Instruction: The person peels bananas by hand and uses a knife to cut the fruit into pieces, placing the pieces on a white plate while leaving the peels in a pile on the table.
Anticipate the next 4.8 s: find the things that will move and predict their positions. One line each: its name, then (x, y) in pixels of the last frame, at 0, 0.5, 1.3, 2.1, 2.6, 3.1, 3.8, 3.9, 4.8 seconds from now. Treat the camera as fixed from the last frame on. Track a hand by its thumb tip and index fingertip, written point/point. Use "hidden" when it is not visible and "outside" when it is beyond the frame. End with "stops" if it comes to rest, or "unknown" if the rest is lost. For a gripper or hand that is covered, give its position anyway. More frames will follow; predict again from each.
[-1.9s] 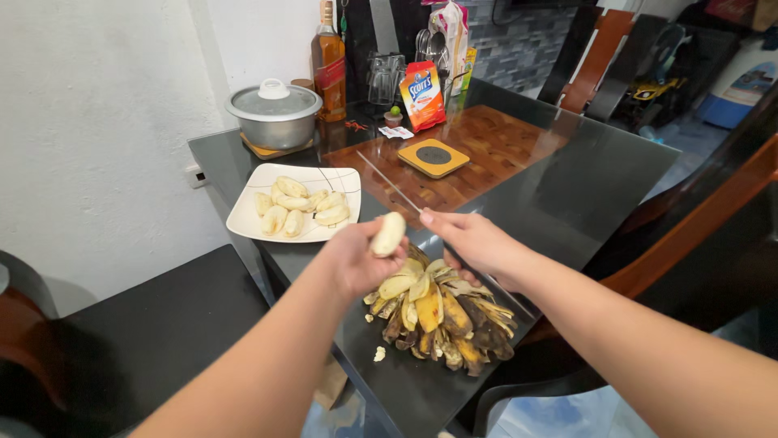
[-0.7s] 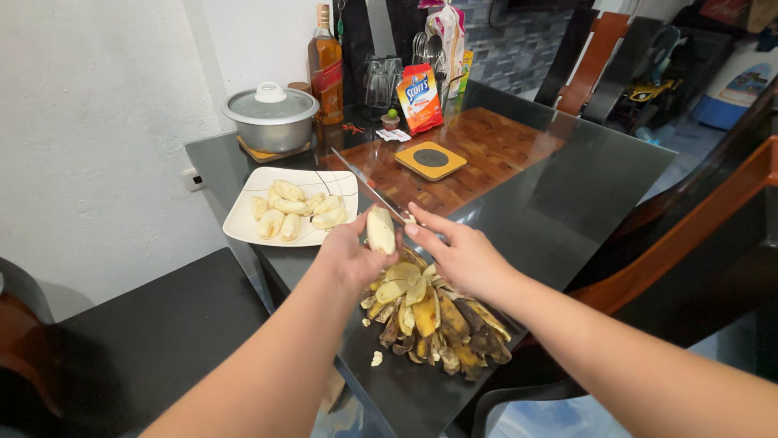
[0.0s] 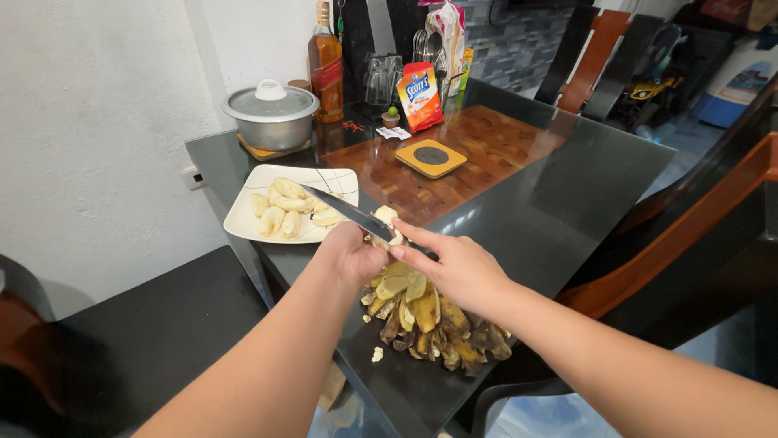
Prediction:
kitchen knife with black handle: (387, 234) (411, 213) (407, 211) (394, 222) (424, 233) (429, 255) (411, 254) (409, 254) (393, 254)
pale peeled banana: (384, 224) (387, 230) (393, 238) (388, 242) (382, 240) (366, 240) (345, 252) (339, 250) (330, 242)
left hand: (373, 216)/(381, 210) (377, 207)/(387, 212) (390, 214)/(404, 216) (386, 226)/(401, 221) (383, 223)/(399, 218) (387, 243)/(372, 226) (349, 239)/(346, 239) (340, 236)/(341, 238) (333, 232)/(339, 235)
right hand: (397, 253)/(395, 224) (421, 225)/(414, 206) (410, 212)/(400, 223) (396, 234)/(401, 213) (424, 219)/(433, 263) (431, 241)/(446, 286) (417, 249)/(414, 263) (416, 249)/(411, 251) (420, 256)/(428, 264)

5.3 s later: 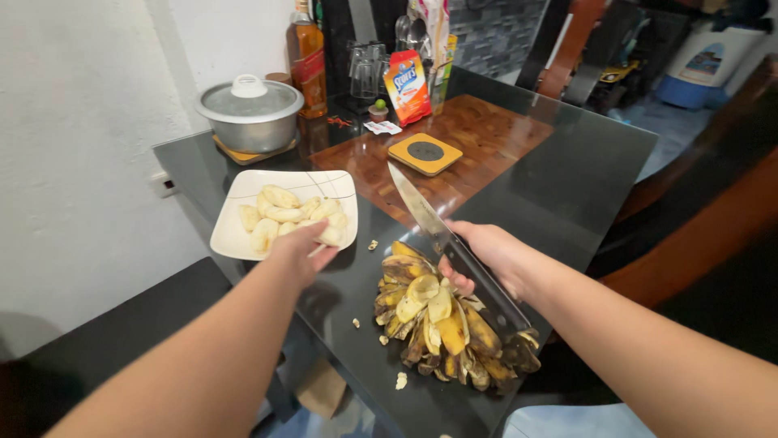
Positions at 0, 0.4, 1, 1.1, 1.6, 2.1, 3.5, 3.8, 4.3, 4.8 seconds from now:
kitchen knife with black handle: (442, 237) (445, 228) (462, 250) (461, 250) (462, 244) (457, 259) (474, 246) (465, 272) stops
pale peeled banana: (323, 232) (307, 214) (309, 228) stops
small banana with brown blemishes: (407, 254) (407, 254) (407, 254) (422, 255) (436, 253) (433, 243) (424, 283) stops
left hand: (325, 223)/(322, 225) (295, 208)/(287, 201) (424, 271)/(408, 262) (434, 273)/(415, 257) (449, 260)/(425, 254) (426, 246)/(418, 237) (419, 255)/(423, 271) (426, 269)/(427, 273) (418, 277)/(419, 261) (439, 286)/(434, 279)
right hand: (450, 222)/(447, 257) (435, 226)/(443, 235) (458, 255)/(457, 265) (461, 257)/(463, 264) (464, 247)/(461, 244) (446, 274)/(461, 232) (476, 231)/(474, 257) (440, 275)/(459, 272) (440, 280)/(442, 289) (441, 295)/(452, 282)

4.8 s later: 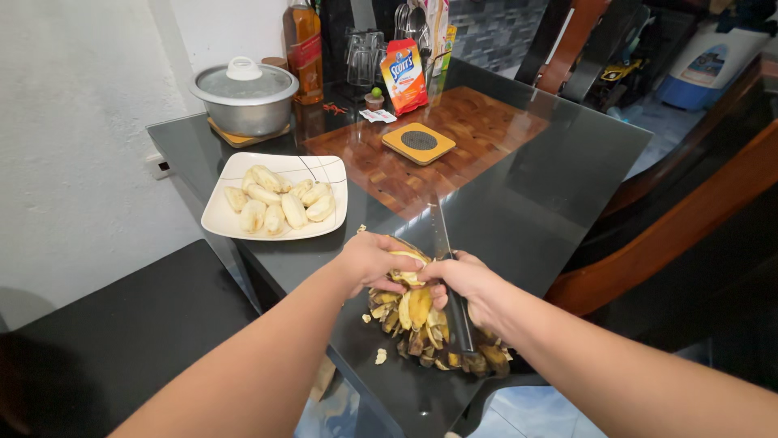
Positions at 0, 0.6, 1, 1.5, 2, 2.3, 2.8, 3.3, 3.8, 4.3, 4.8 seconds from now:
kitchen knife with black handle: (445, 258) (461, 248) (424, 223) (418, 226) (401, 230) (413, 226) (413, 224) (415, 221) (418, 217) (412, 222) (448, 221)
small banana with brown blemishes: (407, 262) (406, 257) (406, 256) (406, 252) (408, 257) (412, 254) (412, 251) (414, 250) stops
left hand: (420, 265)/(416, 260) (403, 257)/(386, 247) (396, 269)/(384, 238) (392, 257)/(386, 229) (397, 260)/(398, 229) (392, 251)/(402, 230) (397, 269)/(398, 225) (403, 248)/(405, 234) (411, 241)/(402, 221) (410, 241)/(394, 213) (419, 260)/(415, 240)
right hand: (421, 274)/(433, 263) (452, 278)/(476, 225) (420, 268)/(449, 180) (413, 267)/(440, 176) (410, 273)/(424, 184) (415, 270)/(428, 190) (411, 267)/(431, 191) (414, 261)/(431, 191) (420, 261)/(440, 188) (421, 262)/(434, 194) (438, 250)/(461, 203)

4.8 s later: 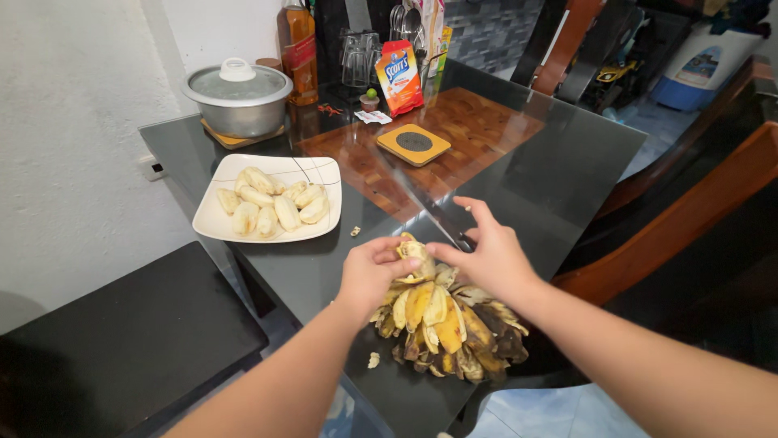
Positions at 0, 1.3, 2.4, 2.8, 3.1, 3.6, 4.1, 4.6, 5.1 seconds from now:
kitchen knife with black handle: (442, 224) (425, 229) (432, 227) (462, 246) (454, 262) (444, 259) (432, 253) stops
left hand: (414, 263)/(410, 242) (435, 269)/(432, 251) (411, 252)/(416, 239) (414, 255)/(413, 254) (408, 248)/(411, 250) (406, 255)/(405, 252) (404, 255)/(405, 253) (408, 249)/(407, 249) (412, 255)/(408, 249)
right hand: (432, 253)/(456, 205) (415, 228)/(427, 252) (425, 270)/(444, 190) (440, 256)/(462, 223) (457, 257)/(451, 271) (447, 266)/(451, 277) (432, 254)/(438, 267) (430, 263)/(434, 272) (435, 262)/(441, 270)

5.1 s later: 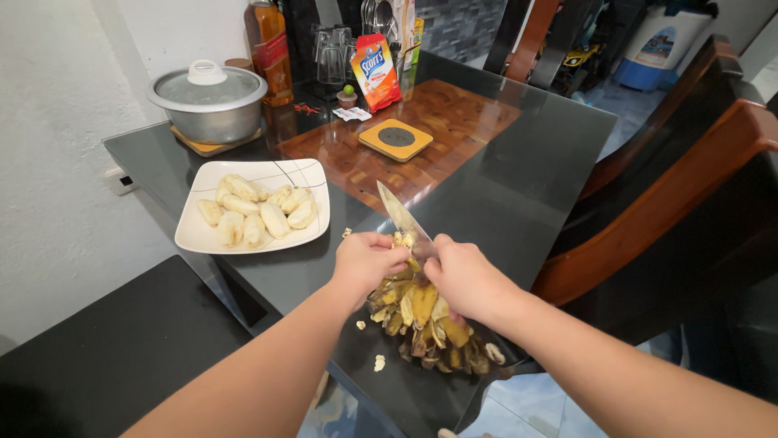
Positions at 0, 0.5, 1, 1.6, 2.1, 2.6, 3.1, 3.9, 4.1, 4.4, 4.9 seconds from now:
kitchen knife with black handle: (424, 251) (427, 248) (457, 246) (468, 262) (478, 250) (411, 205) (391, 204) (416, 237) (394, 237) (385, 229) (414, 214)
small banana with brown blemishes: (404, 248) (398, 251) (419, 249) (414, 263) (401, 207) (389, 224) (383, 229) (374, 236) (379, 236) (383, 231) (376, 235)
left hand: (405, 253)/(399, 247) (394, 262)/(392, 254) (418, 248)/(421, 217) (415, 277)/(414, 260) (400, 188)/(407, 203) (382, 210)/(399, 202) (379, 214)/(396, 196) (360, 216)/(386, 228) (363, 222)/(383, 222) (380, 219)/(388, 226) (357, 218)/(385, 229)
right hand: (430, 260)/(436, 267) (433, 257)/(435, 262) (459, 250)/(459, 258) (470, 271)/(467, 280) (464, 262)/(477, 263) (413, 221)/(426, 189) (409, 223)/(401, 201) (418, 232)/(411, 251) (403, 243)/(401, 220) (391, 243)/(391, 211) (416, 215)/(405, 210)

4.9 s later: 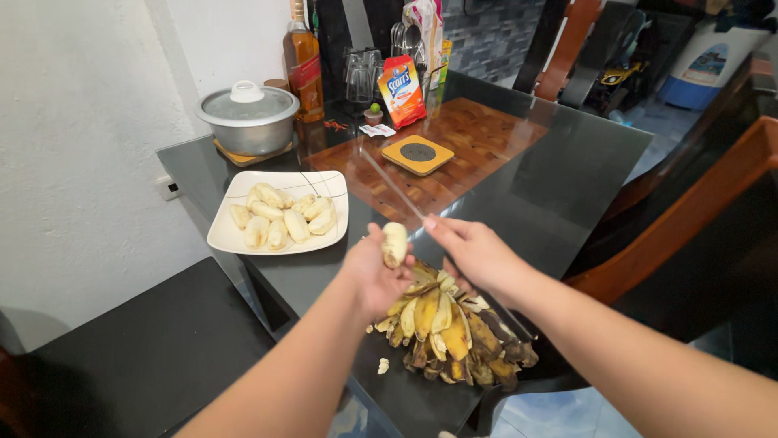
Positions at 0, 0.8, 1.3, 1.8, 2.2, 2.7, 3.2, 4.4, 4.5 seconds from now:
kitchen knife with black handle: (429, 225) (400, 253) (399, 252) (403, 249) (402, 245) (395, 241) (439, 241) (440, 230) (441, 220)
left hand: (376, 228)/(402, 239) (376, 229)/(387, 229) (379, 220)/(399, 218) (385, 228)/(402, 217) (393, 229)/(409, 221) (394, 239)/(405, 233) (363, 227)/(393, 235) (405, 224)/(412, 236) (393, 216)/(407, 237)
right hand: (430, 225)/(421, 222) (410, 273)/(405, 240) (411, 269)/(406, 247) (419, 268)/(414, 245) (410, 256)/(405, 234) (410, 254)/(412, 240) (439, 224)/(442, 258) (415, 261)/(449, 214) (424, 259)/(456, 202)

